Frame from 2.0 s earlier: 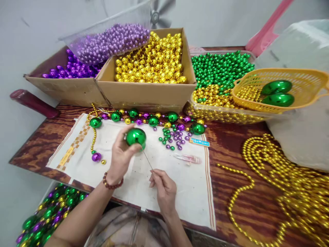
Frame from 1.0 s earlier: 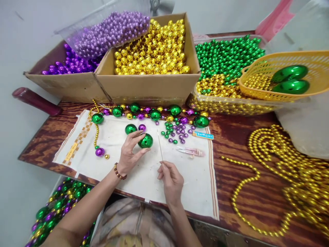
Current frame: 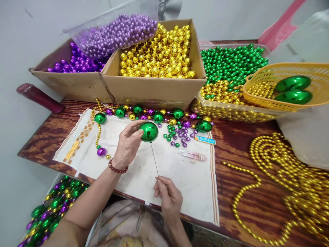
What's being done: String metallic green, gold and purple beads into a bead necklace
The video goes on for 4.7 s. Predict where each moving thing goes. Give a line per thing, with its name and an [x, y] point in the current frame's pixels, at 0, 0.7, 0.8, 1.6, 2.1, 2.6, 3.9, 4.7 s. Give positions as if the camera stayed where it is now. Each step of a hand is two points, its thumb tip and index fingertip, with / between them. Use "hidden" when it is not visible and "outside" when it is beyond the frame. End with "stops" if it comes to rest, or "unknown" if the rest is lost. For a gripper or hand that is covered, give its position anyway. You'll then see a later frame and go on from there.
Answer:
long beading needle: [155, 161] [156, 161] [157, 161] [159, 169] [157, 162] [159, 160] [190, 155] [171, 154]
large green bead: [149, 132] [150, 135] [152, 136] [160, 152] [156, 144] [158, 145] [187, 167] [173, 169]
left hand: [143, 130]/[144, 121] [146, 133]/[147, 124] [147, 135]/[149, 125] [157, 159]/[159, 139] [151, 147]/[152, 132] [153, 146]/[154, 132] [174, 138]/[175, 138] [165, 132]/[168, 132]
right hand: [160, 181]/[154, 181] [160, 178]/[155, 178] [160, 177]/[155, 177] [159, 175]/[154, 174] [158, 170]/[154, 172] [159, 165]/[154, 165] [186, 178]/[182, 183] [179, 182]/[175, 189]

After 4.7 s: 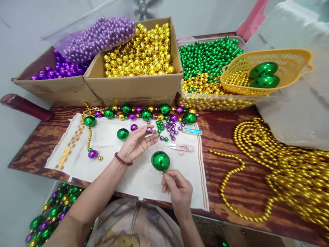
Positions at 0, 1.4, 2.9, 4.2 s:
long beading needle: [158, 148] [177, 157] hidden [169, 154]
large green bead: [160, 161] [154, 170] hidden [91, 172]
small lilac bead: [150, 130] hidden hidden [115, 157]
left hand: [149, 127]/[152, 127] [169, 162]/[171, 166] [119, 152]/[118, 147] [146, 73]/[150, 65]
right hand: [166, 173]/[164, 180] [186, 149]/[182, 152] [231, 170]/[233, 167] [168, 167]/[163, 163]

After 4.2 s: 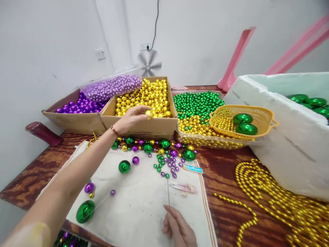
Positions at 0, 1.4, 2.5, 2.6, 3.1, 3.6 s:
long beading needle: [169, 193] [158, 199] [153, 199] [154, 200] [176, 184] [165, 187]
medium gold bead: [149, 114] [147, 177] [149, 182] [151, 185] [173, 197] [167, 199]
left hand: [149, 117]/[151, 111] [147, 181]/[147, 170] [147, 183]/[149, 172] [149, 188]/[151, 175] [151, 170]/[156, 167] [154, 164]/[156, 163]
right hand: [168, 210]/[162, 205] [161, 226]/[155, 217] [153, 213]/[148, 208] [153, 211]/[148, 206] [169, 213]/[165, 208] [169, 214]/[165, 213]

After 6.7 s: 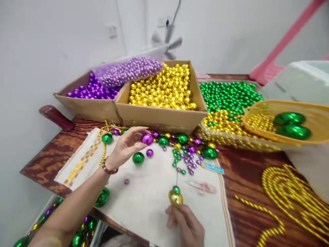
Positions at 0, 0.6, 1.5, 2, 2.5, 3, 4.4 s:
long beading needle: [177, 179] [168, 183] [167, 182] [176, 181] [186, 180] [199, 189] [182, 191]
medium gold bead: [176, 199] [172, 205] [169, 201] [171, 198] [190, 212] [205, 223] [188, 210]
small green bead: [176, 190] [171, 196] [168, 192] [171, 188] [188, 204] [204, 215] [184, 196]
medium purple bead: [147, 139] [167, 168] [169, 171] [174, 178] [186, 193] [200, 202] [180, 181]
left hand: [146, 144]/[146, 129] [165, 175]/[169, 162] [167, 175]/[167, 161] [172, 185]/[174, 170] [180, 174]/[184, 168] [231, 130]/[228, 131] [177, 160]/[179, 159]
right hand: [176, 209]/[171, 213] [175, 216]/[169, 216] [171, 212]/[166, 213] [171, 211]/[165, 208] [192, 217]/[188, 220] [209, 228]/[200, 231] [193, 224]/[189, 231]

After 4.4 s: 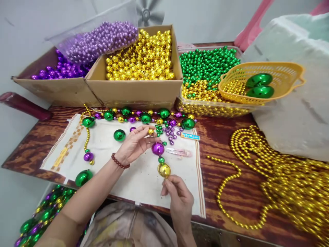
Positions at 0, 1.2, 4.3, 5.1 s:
long beading needle: [160, 156] [185, 160] hidden hidden
large green bead: [119, 135] [119, 135] [119, 135] [156, 144]
medium gold bead: [164, 170] [150, 177] [120, 148] [120, 148]
small green bead: [161, 160] hidden hidden [125, 155]
medium purple bead: [158, 149] [164, 164] hidden hidden
left hand: [151, 129]/[154, 128] [173, 153]/[177, 155] [139, 153]/[143, 152] [161, 148]/[156, 136]
right hand: [168, 179]/[165, 185] [177, 163]/[177, 161] unknown

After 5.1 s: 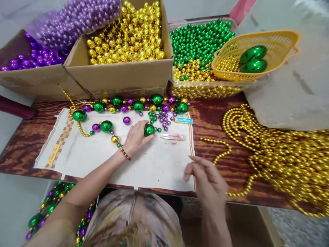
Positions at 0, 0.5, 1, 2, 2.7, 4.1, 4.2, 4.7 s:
long beading needle: hidden [175, 142] [153, 151] [152, 149] [152, 151] [149, 156] [150, 157] hidden
large green bead: [149, 130] [153, 139] [145, 125] [142, 123] [147, 131] [145, 138] [144, 139] [143, 142]
left hand: [155, 135]/[150, 123] [156, 149]/[155, 129] [146, 132]/[143, 116] [138, 125]/[140, 112] [145, 135]/[145, 119] [145, 153]/[144, 127] [145, 155]/[144, 127] [147, 159]/[144, 128]
right hand: [194, 164]/[191, 159] [167, 160]/[163, 156] [157, 169]/[151, 164] [155, 167]/[149, 163] [154, 165]/[148, 161] [149, 164]/[143, 160] stops

